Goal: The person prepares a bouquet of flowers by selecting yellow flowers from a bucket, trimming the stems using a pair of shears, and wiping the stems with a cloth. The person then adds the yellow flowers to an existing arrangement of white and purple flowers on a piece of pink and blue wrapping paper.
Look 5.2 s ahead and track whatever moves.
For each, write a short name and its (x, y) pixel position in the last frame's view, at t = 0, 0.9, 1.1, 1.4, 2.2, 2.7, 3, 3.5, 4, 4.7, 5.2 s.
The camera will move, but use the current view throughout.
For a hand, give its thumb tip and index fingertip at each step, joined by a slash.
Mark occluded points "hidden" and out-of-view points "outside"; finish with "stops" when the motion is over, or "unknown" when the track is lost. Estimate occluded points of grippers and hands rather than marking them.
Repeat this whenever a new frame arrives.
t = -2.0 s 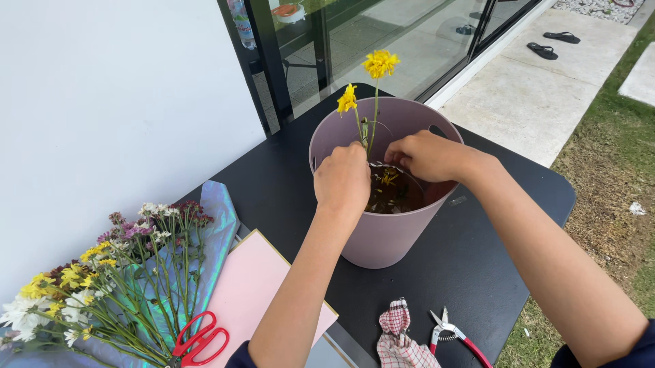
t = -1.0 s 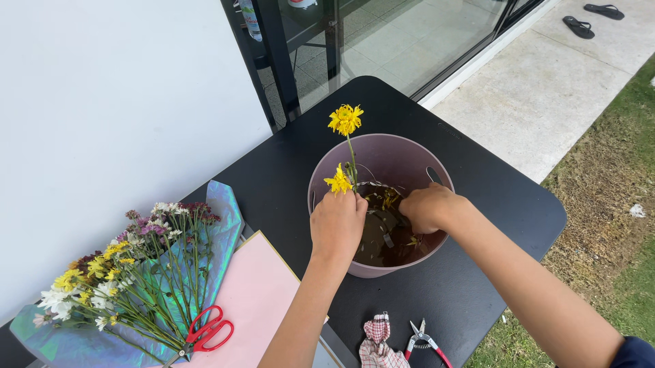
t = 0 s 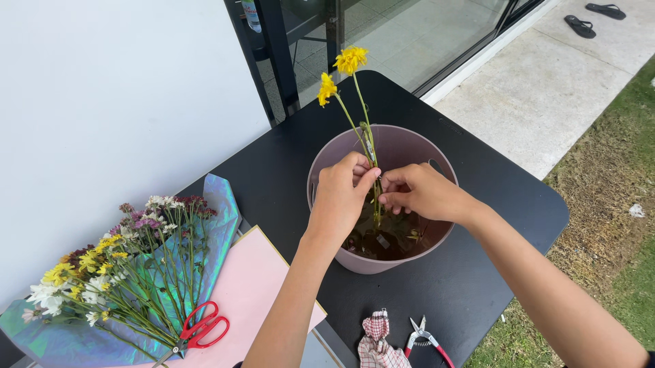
yellow flower sprig with two blooms: (365, 138) (370, 244) (398, 333) outside (381, 362) outside outside outside outside outside outside
red and white checkered cloth: (379, 346) (379, 346) (379, 346) (379, 346) outside outside stops
left hand: (377, 169)/(371, 171) (379, 283)/(384, 267) outside outside outside/(398, 361) outside outside outside outside outside outside
right hand: (382, 202)/(383, 205) (418, 273)/(406, 266) (461, 324)/(447, 328) outside outside/(432, 361) outside outside outside outside outside outside

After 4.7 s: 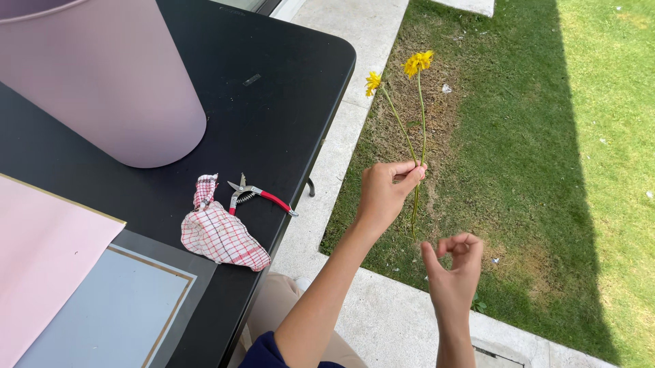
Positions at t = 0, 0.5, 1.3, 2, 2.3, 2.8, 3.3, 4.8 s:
yellow flower sprig with two blooms: (418, 149) (297, 155) (83, 212) (239, 184) (289, 180) (306, 184) (288, 186) (58, 175)
red and white checkered cloth: (219, 232) (219, 232) (219, 232) (219, 232) (219, 232) (219, 232) (219, 232) (146, 229)
red-handled pruning shears: (252, 195) (252, 195) (232, 201) (362, 238) (400, 243) (410, 246) (401, 238) (207, 199)
left hand: (426, 172)/(424, 165) (313, 176)/(318, 172) (120, 220)/(120, 210) (249, 189)/(257, 179) (299, 187)/(305, 178) (320, 191)/(325, 184) (302, 190)/(308, 183) (86, 202)/(107, 194)
right hand: (426, 245)/(450, 241) (342, 229)/(338, 211) (216, 237)/(249, 189) (358, 256)/(344, 231) (394, 258)/(382, 237) (398, 260)/(391, 242) (391, 250)/(385, 231) (130, 192)/(112, 175)

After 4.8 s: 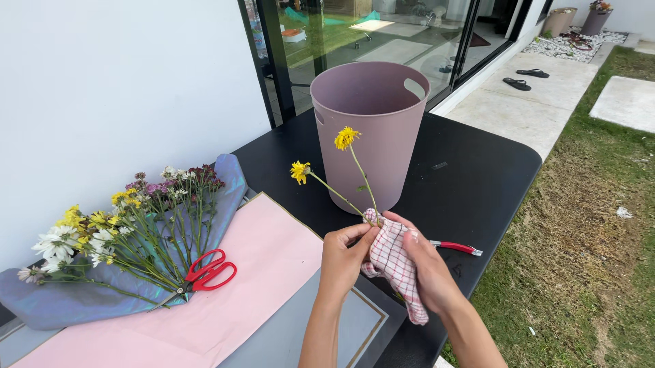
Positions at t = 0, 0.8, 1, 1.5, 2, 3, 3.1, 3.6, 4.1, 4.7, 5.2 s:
yellow flower sprig with two blooms: (365, 206) (351, 220) (355, 222) (362, 220) (356, 212) (372, 216) (370, 218) (368, 215) (335, 215) (264, 214) (173, 256)
red and white checkered cloth: (394, 261) (373, 276) (373, 278) (391, 297) (407, 310) (395, 292) (394, 300) (401, 320) (401, 316) (383, 299) (358, 243)
left hand: (378, 229)/(385, 227) (360, 230)/(366, 227) (363, 235)/(370, 232) (372, 233)/(379, 232) (364, 223)/(371, 219) (384, 231)/(381, 233) (383, 234)/(381, 238) (380, 227)/(378, 232) (347, 220)/(350, 222) (272, 216)/(275, 217) (183, 259)/(189, 261)
right hand: (404, 230)/(383, 215) (371, 247)/(373, 255) (375, 249)/(377, 258) (392, 269)/(395, 279) (409, 286)/(414, 294) (391, 258)/(394, 269) (392, 266)/(395, 277) (399, 287)/(398, 295) (408, 302)/(415, 295) (386, 285)/(394, 280) (283, 264)/(278, 254)

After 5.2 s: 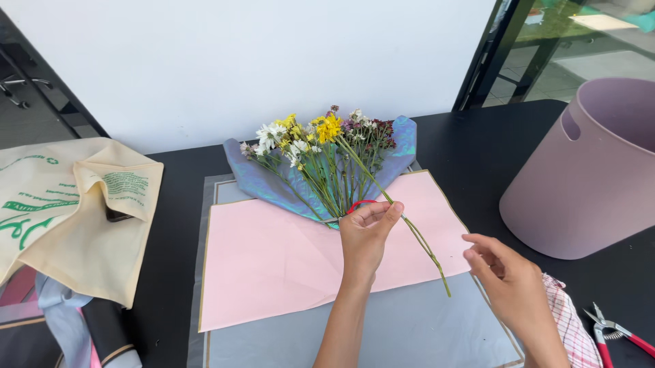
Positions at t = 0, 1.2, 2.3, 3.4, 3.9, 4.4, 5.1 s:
yellow flower sprig with two blooms: (385, 196) (371, 125) (363, 162) (363, 170) stops
red scissors: (358, 206) (358, 206) (358, 206) (358, 206) (358, 206) (358, 206) (354, 219)
left hand: (400, 204)/(395, 207) (337, 196)/(319, 191) (349, 212)/(330, 191) (330, 208)/(319, 194) (329, 204)/(325, 208) (318, 206)/(316, 207) (321, 214)/(315, 206)
right hand: (469, 254)/(462, 242) (364, 154)/(363, 146) (354, 185)/(360, 173) (341, 203)/(345, 200) (340, 205)/(344, 203) (350, 208)/(351, 196) (364, 244)/(351, 208)

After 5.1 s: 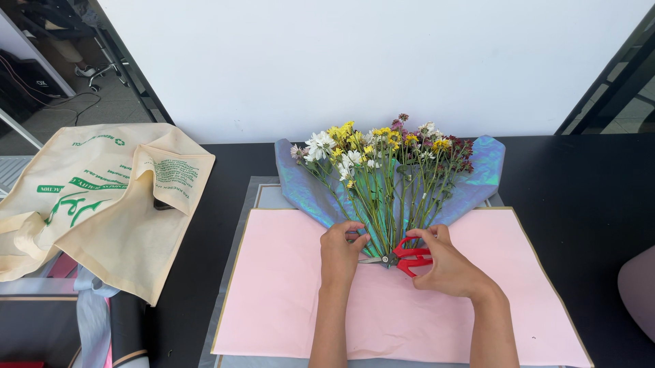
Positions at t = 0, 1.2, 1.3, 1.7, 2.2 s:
red scissors: (407, 258) (562, 267) (567, 277) stops
left hand: (368, 238)/(363, 227) (354, 238)/(361, 227) (351, 242)/(356, 231) (367, 274)/(334, 247) (361, 272)/(332, 244)
right hand: (415, 289)/(406, 238) (533, 267)/(589, 280) (511, 263)/(572, 255) (411, 271)/(431, 246) (410, 264)/(430, 240)

